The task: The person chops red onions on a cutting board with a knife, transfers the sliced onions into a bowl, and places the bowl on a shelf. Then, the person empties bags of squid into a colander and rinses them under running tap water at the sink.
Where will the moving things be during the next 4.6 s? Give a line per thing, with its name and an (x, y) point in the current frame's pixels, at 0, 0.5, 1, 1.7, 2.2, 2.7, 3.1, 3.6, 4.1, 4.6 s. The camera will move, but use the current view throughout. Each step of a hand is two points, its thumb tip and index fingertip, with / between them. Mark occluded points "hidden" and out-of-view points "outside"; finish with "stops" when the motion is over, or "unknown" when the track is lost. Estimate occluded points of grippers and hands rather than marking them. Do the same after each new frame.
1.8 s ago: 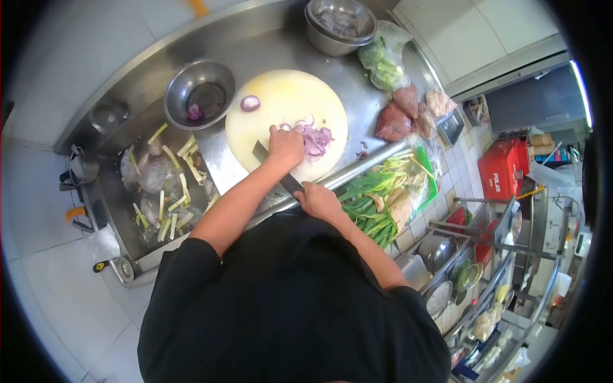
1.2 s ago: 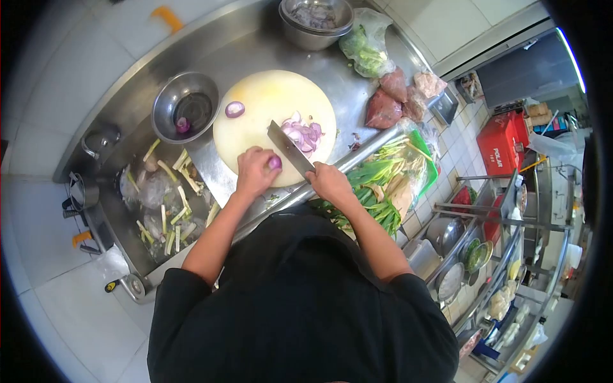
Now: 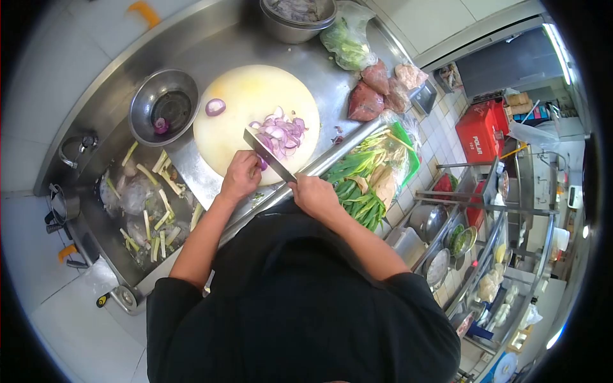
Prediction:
peeled red onion: (216, 107) (216, 107) (216, 107) (216, 107) (216, 107) (216, 107) (223, 116) (247, 157) stops
left hand: (257, 170)/(258, 164) (259, 169)/(259, 160) (258, 165)/(258, 156) (263, 165)/(262, 161) (261, 164)/(261, 161) (259, 162)/(259, 159) (225, 125)/(224, 110) (248, 164)/(244, 153) (253, 163)/(252, 153) (247, 172)/(248, 165)

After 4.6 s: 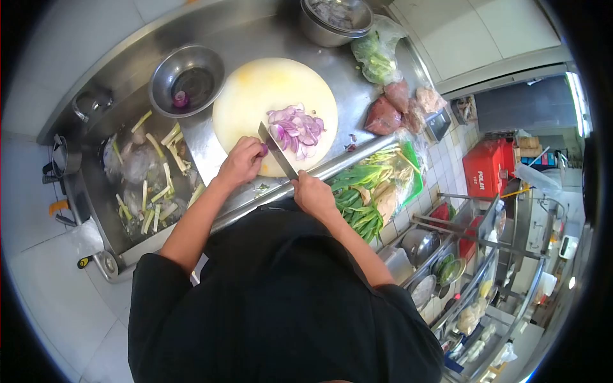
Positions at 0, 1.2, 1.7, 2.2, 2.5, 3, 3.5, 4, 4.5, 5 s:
steel cleaver: (278, 151) (275, 157) (286, 147) (278, 152) (278, 151) (276, 152) (277, 156) (267, 160) (272, 166) (283, 147)
left hand: (260, 160)/(263, 153) (257, 159)/(259, 154) (263, 156)/(260, 147) (264, 155)/(264, 152) (262, 156)/(262, 152) (261, 155)/(262, 152) (261, 154)/(261, 152) (284, 125)/(283, 119) (284, 136)/(282, 124) (262, 159)/(261, 147)

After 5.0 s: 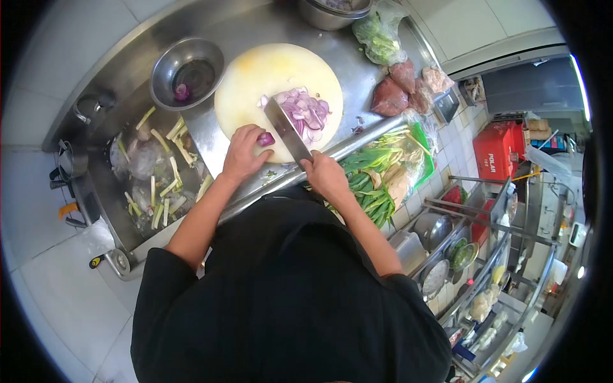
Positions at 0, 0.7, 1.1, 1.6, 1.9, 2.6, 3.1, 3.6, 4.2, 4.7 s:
steel cleaver: (287, 132) (276, 137) (275, 137) (275, 140) (286, 134) (280, 134) (275, 136) (274, 139) (278, 120) (280, 127)
peeled red onion: (182, 92) (182, 92) (182, 92) (182, 92) (182, 92) (182, 92) (182, 92) (182, 92) (182, 92) (208, 105)
left hand: (267, 145)/(265, 133) (262, 147)/(265, 143) (262, 147)/(264, 142) (263, 146)/(264, 142) (266, 143)/(265, 135) (265, 146)/(266, 144) (267, 146)/(267, 142) (267, 145)/(267, 141) (269, 140)/(269, 135) (188, 90)/(185, 82)
right hand: (305, 162)/(313, 163) (295, 167)/(303, 169) (294, 168)/(302, 170) (293, 169)/(304, 171) (304, 162)/(314, 162) (297, 165)/(304, 164) (294, 166)/(302, 168) (293, 169)/(300, 170) (296, 150)/(306, 153) (296, 152)/(306, 156)

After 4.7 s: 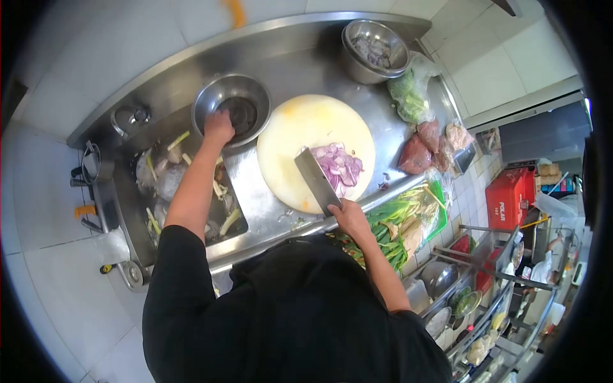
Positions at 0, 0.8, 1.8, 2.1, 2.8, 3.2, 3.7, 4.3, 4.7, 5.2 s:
steel cleaver: (317, 180) (315, 186) (313, 183) (310, 189) (307, 192) (307, 193) (316, 190) (310, 193) (312, 194) (307, 192)
peeled red onion: (251, 150) (298, 186) (292, 191) (295, 193) (295, 192) (294, 193) (296, 188) (301, 195) stops
left hand: (229, 126)/(227, 117) (296, 194)/(293, 180) (294, 195)/(294, 185) (292, 195)/(293, 192) (292, 195)/(293, 190) (291, 196)/(292, 190) (297, 194)/(294, 186) (297, 196)/(299, 193) stops
right hand: (330, 206)/(337, 209) (330, 219)/(337, 222) (325, 208)/(333, 211) (322, 220)/(329, 222) (321, 221)/(329, 223) (319, 224)/(328, 226) (326, 217)/(335, 221) (323, 222)/(331, 224) (326, 223)/(334, 226) (320, 222)/(329, 224)

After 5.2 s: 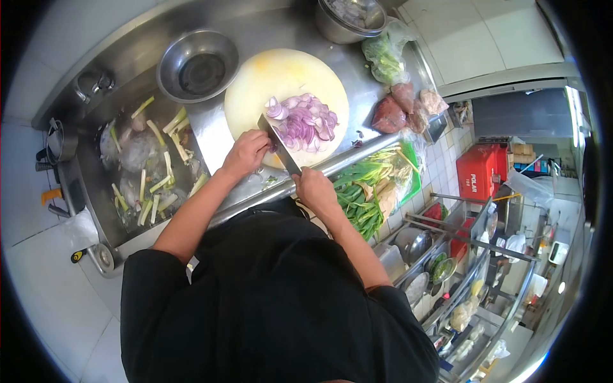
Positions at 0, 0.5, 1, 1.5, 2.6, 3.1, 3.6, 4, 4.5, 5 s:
steel cleaver: (279, 146) (277, 142) (273, 159) (271, 158) (286, 133) (282, 145) (278, 145) (276, 147) (285, 141) (284, 145)
left hand: (267, 148)/(268, 145) (268, 147)/(270, 144) (281, 113)/(281, 106) (276, 113)/(276, 106) (262, 139)/(259, 128) (260, 150)/(264, 143) (260, 150)/(263, 143) (261, 149)/(263, 142) (269, 147)/(268, 138) (268, 147)/(270, 139)
right hand: (295, 177)/(303, 180) (292, 171)/(301, 174) (285, 181)/(294, 183) (286, 183)/(294, 184) (299, 162)/(305, 164) (298, 180)/(305, 181) (294, 176)/(300, 180) (290, 179)/(297, 182) (296, 170)/(305, 173) (296, 175)/(302, 178)

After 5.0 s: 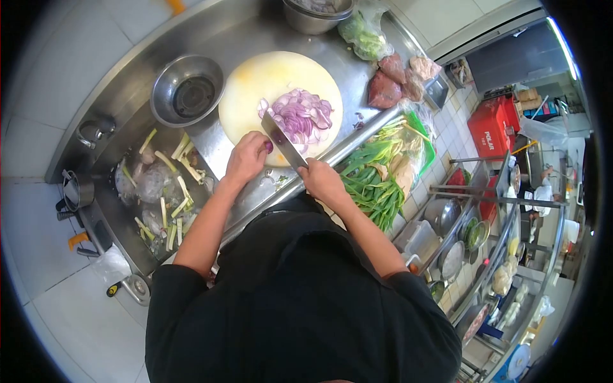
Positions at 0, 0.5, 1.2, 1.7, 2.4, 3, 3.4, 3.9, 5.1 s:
steel cleaver: (284, 143) (278, 141) (273, 140) (269, 139) (286, 127) (320, 151) (321, 88) (296, 76) (391, 170)
left hand: (267, 148)/(267, 140) (269, 149)/(268, 145) (266, 148)/(267, 144) (265, 147)/(266, 143) (265, 142)/(262, 137) (296, 135)/(292, 111) (233, 157)/(229, 142) (254, 205)/(252, 193) (375, 269)/(378, 264)
right hand: (301, 169)/(309, 170) (300, 170)/(307, 173) (296, 168)/(304, 171) (293, 168)/(302, 171) (308, 156)/(319, 157) (345, 159)/(345, 153) (341, 108)/(340, 97) (310, 78)/(307, 71) outside

